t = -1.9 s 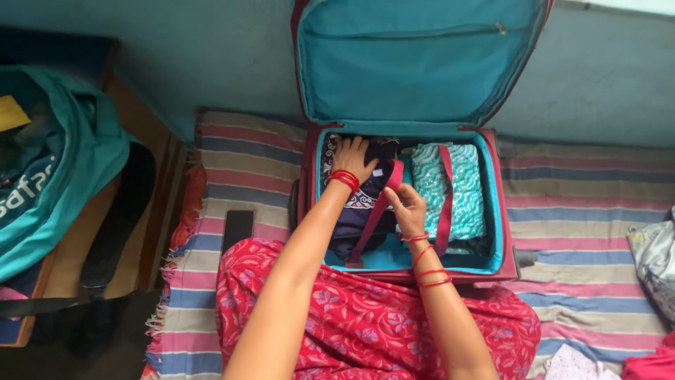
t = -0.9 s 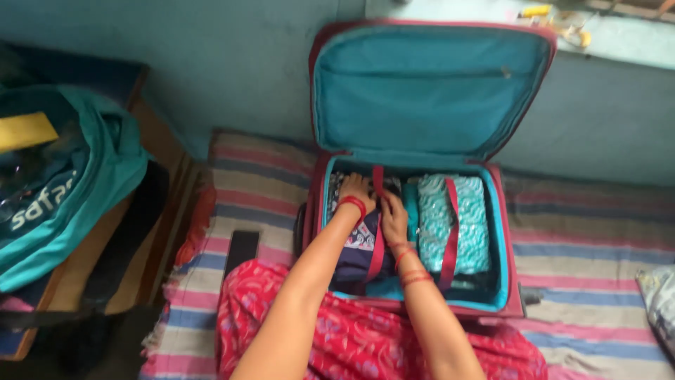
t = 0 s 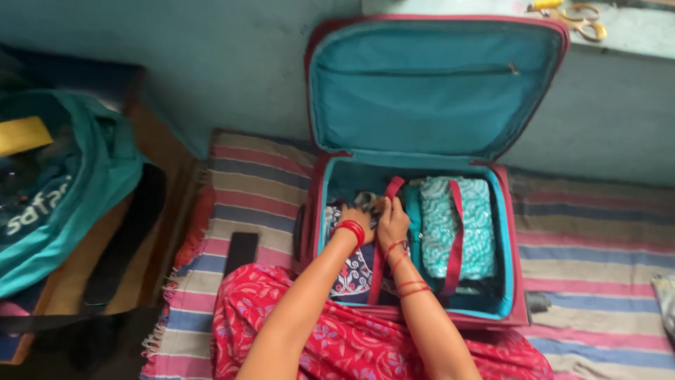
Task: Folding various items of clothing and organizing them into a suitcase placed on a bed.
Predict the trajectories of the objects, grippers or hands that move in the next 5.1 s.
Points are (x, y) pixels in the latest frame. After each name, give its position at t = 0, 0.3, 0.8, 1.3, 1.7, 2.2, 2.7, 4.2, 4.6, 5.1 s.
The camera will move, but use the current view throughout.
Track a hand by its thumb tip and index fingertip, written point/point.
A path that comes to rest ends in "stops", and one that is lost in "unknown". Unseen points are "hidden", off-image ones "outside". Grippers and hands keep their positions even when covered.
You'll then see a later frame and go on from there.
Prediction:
left hand: (377, 228)/(366, 215) (382, 219)/(366, 203) (382, 205)/(379, 196) (375, 200)/(376, 202) (371, 202)/(359, 199) (377, 191)/(362, 197) (372, 166)/(374, 181) (371, 231)/(370, 212) (369, 226)/(374, 233) (367, 228)/(373, 233)
right hand: (386, 198)/(384, 201) (389, 199)/(385, 202) (382, 203)/(385, 202) (380, 205)/(380, 204) (380, 205)/(380, 206) (381, 200)/(381, 202) (386, 201)/(386, 200) (378, 250)/(382, 238) (389, 242)/(386, 239) (381, 252)/(380, 247)

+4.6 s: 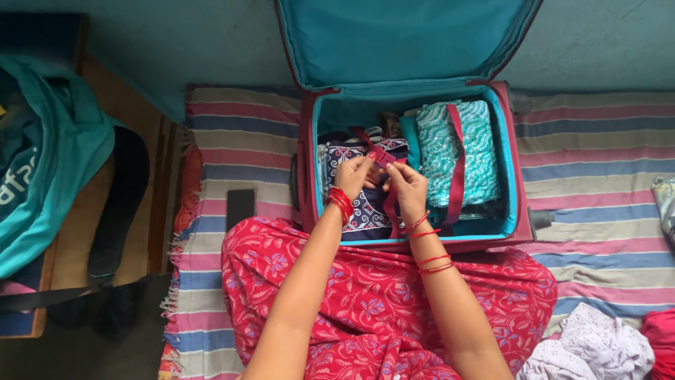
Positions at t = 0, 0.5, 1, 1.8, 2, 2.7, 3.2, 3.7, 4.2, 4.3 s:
red suitcase strap: (388, 165) (387, 168) (392, 159) (371, 175) (365, 177) (360, 180) (356, 182) (370, 169) (377, 177) (375, 180)
left hand: (368, 155)/(374, 162) (366, 158)/(373, 164) (366, 151)/(373, 149) (355, 149)/(359, 141) (346, 143)/(349, 136) (341, 137)/(345, 129) (339, 139)/(343, 132) (347, 141)/(350, 133) (364, 171)/(366, 172) (359, 182)/(362, 179)
right hand: (390, 167)/(387, 165) (382, 176)/(381, 171) (395, 169)/(402, 142) (382, 177)/(376, 176) (376, 190)/(364, 182) (386, 235)/(385, 232) (379, 244)/(373, 242) (372, 221)/(371, 216) (377, 203)/(376, 197) (373, 201)/(373, 196)

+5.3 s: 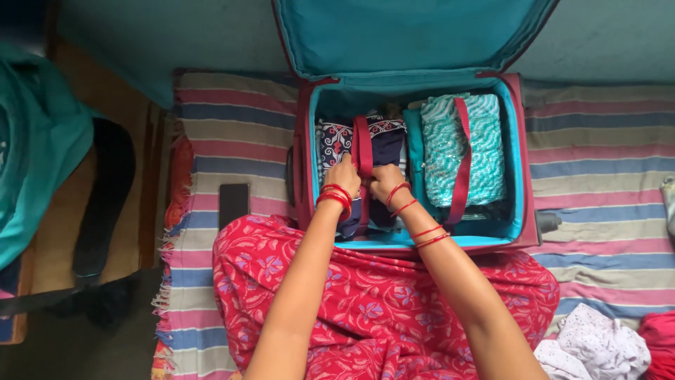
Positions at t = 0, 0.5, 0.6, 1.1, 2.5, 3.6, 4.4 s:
red suitcase strap: (365, 167) (367, 166) (368, 167) (366, 166) (368, 168) (340, 162) (369, 164)
left hand: (353, 165)/(349, 160) (357, 157)/(359, 160) (358, 156)/(360, 159) (356, 154)/(357, 158) (359, 153)/(359, 157) (341, 135)/(349, 145) (357, 145)/(365, 145)
right hand: (364, 178)/(369, 180) (376, 233)/(369, 230) (374, 236)/(368, 233) (363, 234)/(359, 233) (366, 237)/(359, 232) (364, 232)/(353, 225) (367, 200)/(363, 195)

